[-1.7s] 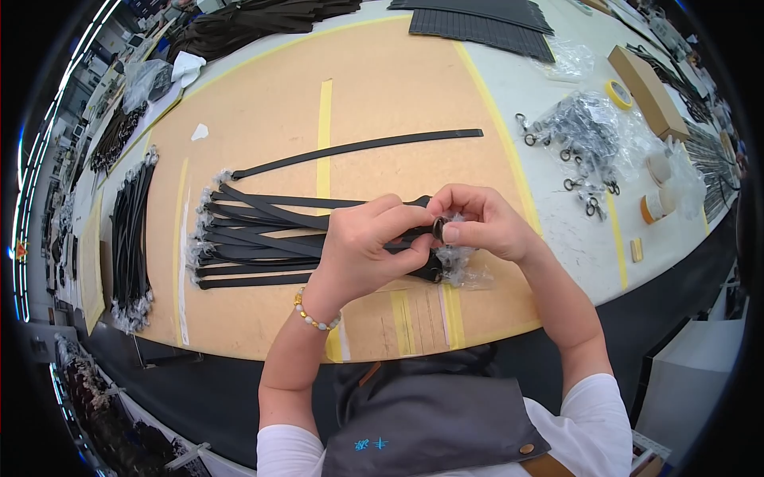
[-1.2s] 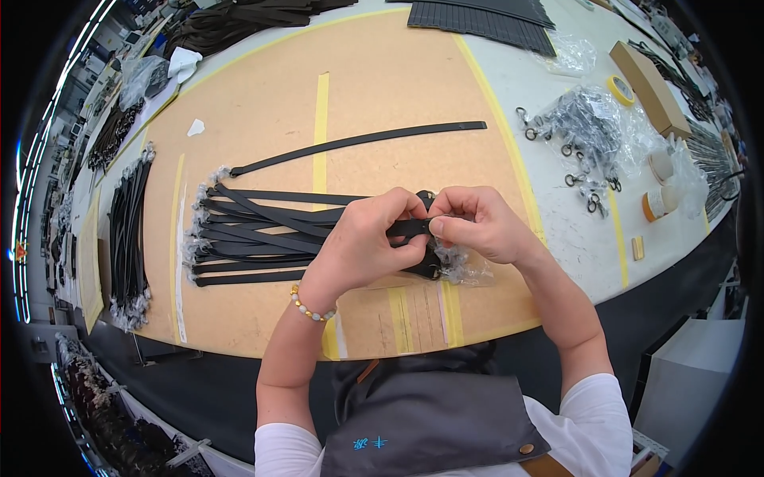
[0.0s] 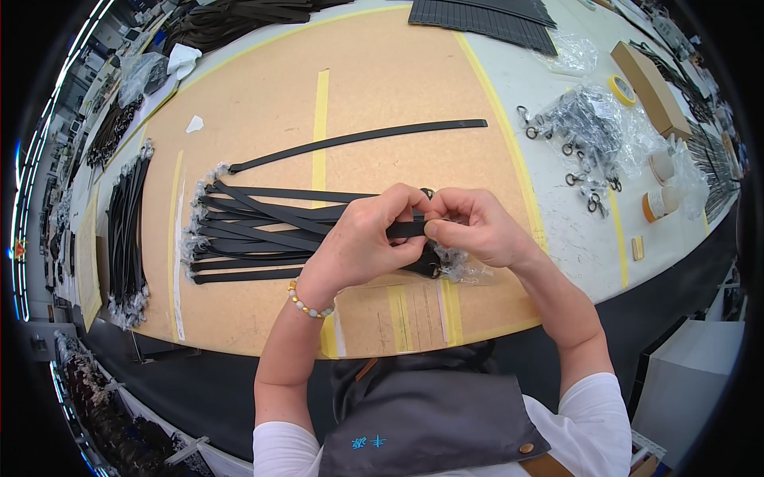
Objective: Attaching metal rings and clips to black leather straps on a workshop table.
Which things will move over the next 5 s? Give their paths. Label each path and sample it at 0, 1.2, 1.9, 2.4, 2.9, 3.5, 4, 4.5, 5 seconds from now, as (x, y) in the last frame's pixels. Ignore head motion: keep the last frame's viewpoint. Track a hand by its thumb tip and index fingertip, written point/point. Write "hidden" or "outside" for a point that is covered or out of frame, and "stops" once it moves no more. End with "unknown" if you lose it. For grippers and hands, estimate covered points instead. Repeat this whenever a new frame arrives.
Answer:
left hand: (419, 238)/(419, 213) (419, 237)/(402, 241) (403, 233)/(402, 235) (408, 234)/(398, 235) (400, 234)/(397, 234) (405, 236)/(396, 236) (401, 237)/(393, 236) (407, 236)/(396, 235) (400, 237)/(393, 236)
right hand: (428, 227)/(431, 230) (430, 244)/(428, 236) (431, 228)/(432, 240) (428, 230)/(431, 240) stops

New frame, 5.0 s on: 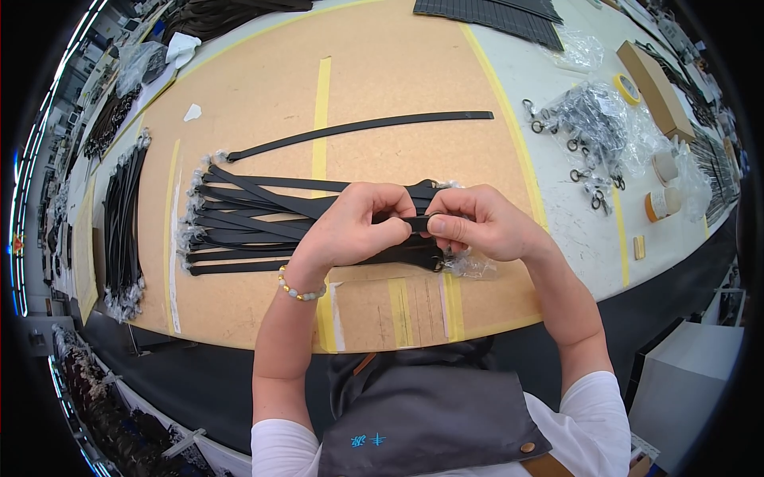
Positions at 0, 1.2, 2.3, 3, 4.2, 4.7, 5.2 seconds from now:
black leather strap: (357, 125) (357, 125) (357, 125) (357, 125) (322, 175) (326, 182) (325, 190)
metal ring clip: (438, 230) (439, 247) (443, 256) hidden hidden hidden hidden
metal ring clip: hidden hidden hidden hidden (501, 160) (490, 171) (453, 201)
left hand: (404, 228)/(397, 228) (404, 240)/(409, 225) (402, 245)/(413, 231) (396, 204)/(393, 192) (420, 178)/(419, 155) (417, 181)/(413, 165) (430, 207)/(431, 186)
right hand: (428, 222)/(433, 233) (428, 239)/(441, 248) (436, 248)/(439, 245) (523, 137)/(519, 145) (503, 125)/(492, 125) (497, 156)/(479, 144) (475, 191)/(461, 172)

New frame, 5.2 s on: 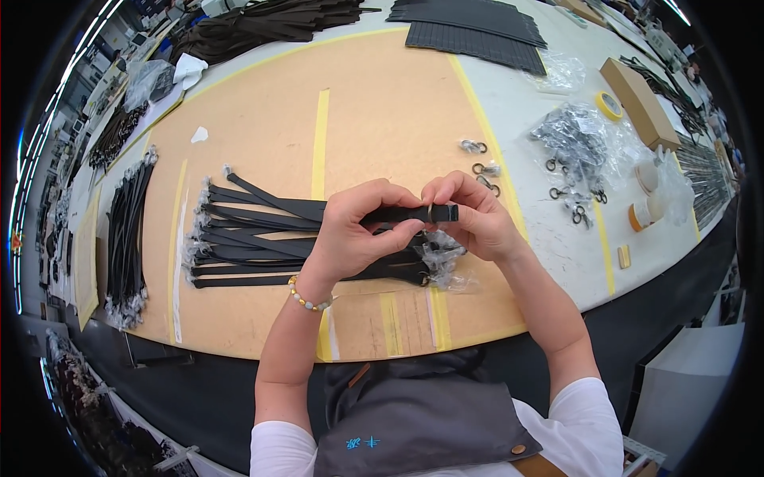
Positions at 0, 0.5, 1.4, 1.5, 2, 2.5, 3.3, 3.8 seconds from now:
black leather strap: (322, 211) (324, 225) (323, 227) (323, 227) (322, 228) (319, 225) (313, 213) (316, 211)
metal ring clip: (431, 218) (438, 235) (430, 242) (430, 242) (428, 244) (425, 248) (423, 273) (428, 272)
left hand: (412, 224)/(412, 206) (417, 239)/(421, 227) (413, 243)/(409, 226) (413, 244)/(409, 225) (412, 243)/(409, 227) (388, 243)/(410, 217) (382, 257)/(409, 236) (376, 258)/(402, 238)
right hand: (451, 209)/(438, 193) (434, 233)/(429, 227) (425, 231)/(432, 237) (425, 231)/(432, 237) (422, 233)/(430, 238) (413, 235)/(423, 246) (401, 258)/(408, 262) (406, 247)/(385, 246)

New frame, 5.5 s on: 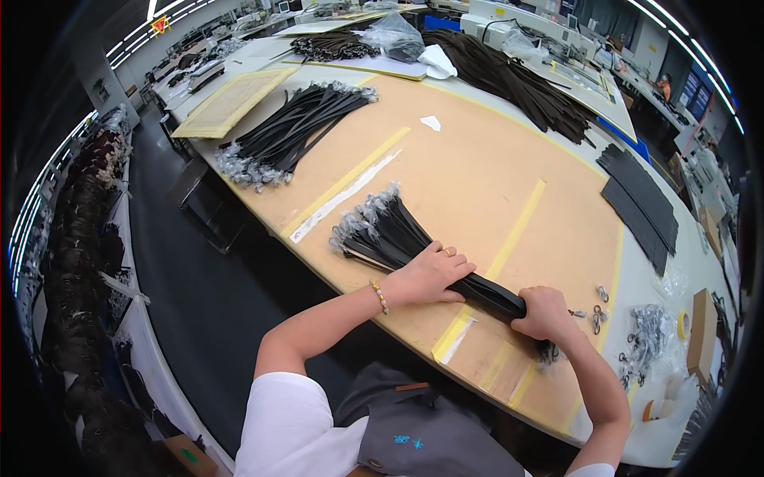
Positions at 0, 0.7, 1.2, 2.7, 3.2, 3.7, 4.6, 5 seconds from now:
bundle of black straps with clips: (466, 284) (421, 257) (292, 130) hidden hidden hidden hidden hidden
board stacked with flat black straps: (639, 205) (639, 205) (639, 205) (639, 205) (634, 207) (633, 209) (608, 236) (568, 247)
left hand: (459, 297)/(471, 265) (352, 254)/(357, 238) (271, 157)/(267, 148) (400, 189)/(405, 166) (575, 192)/(570, 182) (609, 192)/(594, 182) (564, 207)/(549, 195) (506, 236)/(489, 227)
right hand: (518, 321)/(526, 309) (529, 269)/(524, 253) (413, 225)/(402, 209) unknown

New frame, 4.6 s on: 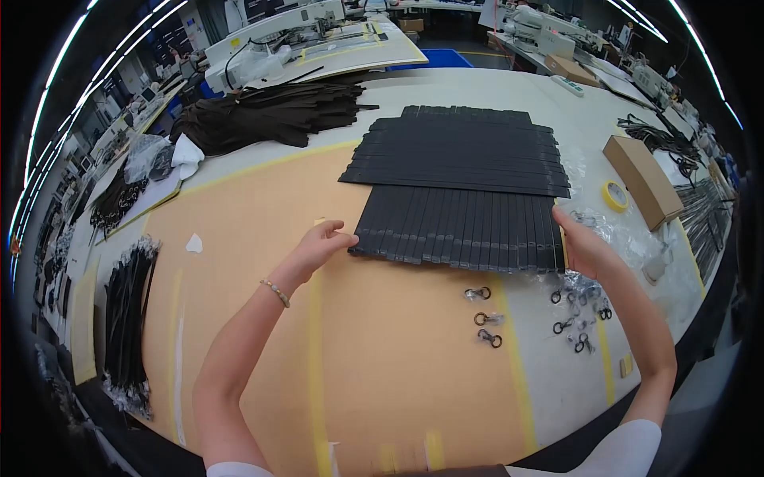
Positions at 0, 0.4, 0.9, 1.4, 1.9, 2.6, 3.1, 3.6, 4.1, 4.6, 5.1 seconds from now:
board stacked with flat black straps: (457, 179) (416, 238) (320, 283) (310, 292) (312, 288) (319, 290) (321, 294) (319, 292) (318, 298) (326, 293) (328, 292)
left hand: (353, 234)/(338, 223) (292, 353)/(290, 331) (233, 423)/(234, 402) (293, 463)/(301, 435) (255, 376)/(219, 349) unknown
right hand: (555, 206)/(534, 221) (537, 295)/(513, 308) (424, 313)/(438, 312) (403, 245)/(424, 242) (342, 266)/(351, 247) (290, 277)/(300, 238) (293, 299)/(306, 253) (276, 259)/(284, 225) (269, 257)/(276, 215) (299, 266)/(316, 224) (314, 269)/(336, 228)

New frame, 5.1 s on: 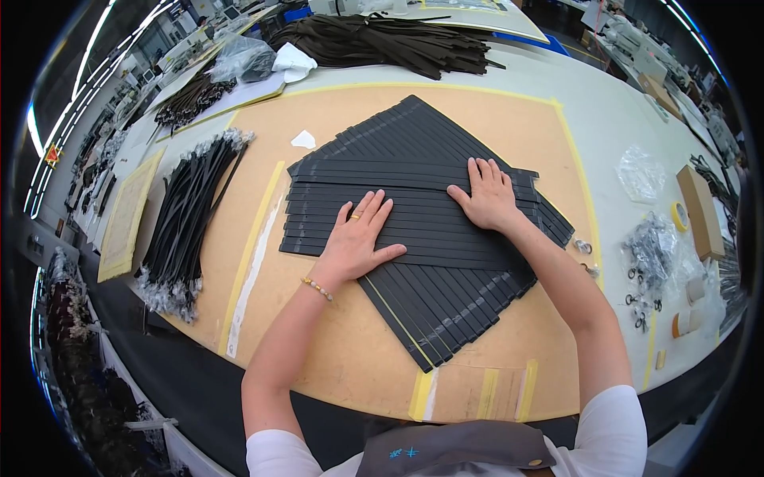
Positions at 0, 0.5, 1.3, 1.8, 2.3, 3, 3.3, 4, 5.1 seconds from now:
board stacked with flat black straps: (421, 223) (428, 220) (425, 223) (428, 222) (426, 220) (406, 232) (403, 236) (405, 235) (408, 194)
left hand: (403, 247)/(385, 200) (403, 227)/(404, 186) (399, 288)/(405, 239) (401, 287)/(406, 234) (373, 308)/(396, 264) (431, 328)/(441, 284) (376, 286)/(379, 247) (361, 265)/(364, 228) (415, 284)/(404, 211)
right hand: (451, 188)/(475, 158) (475, 205)/(507, 179) (399, 250)/(399, 210) (401, 229)/(408, 191) (479, 150)/(501, 148) (385, 164)/(402, 140) (428, 327)/(431, 266) (435, 334)/(441, 268) (448, 279)/(455, 215)

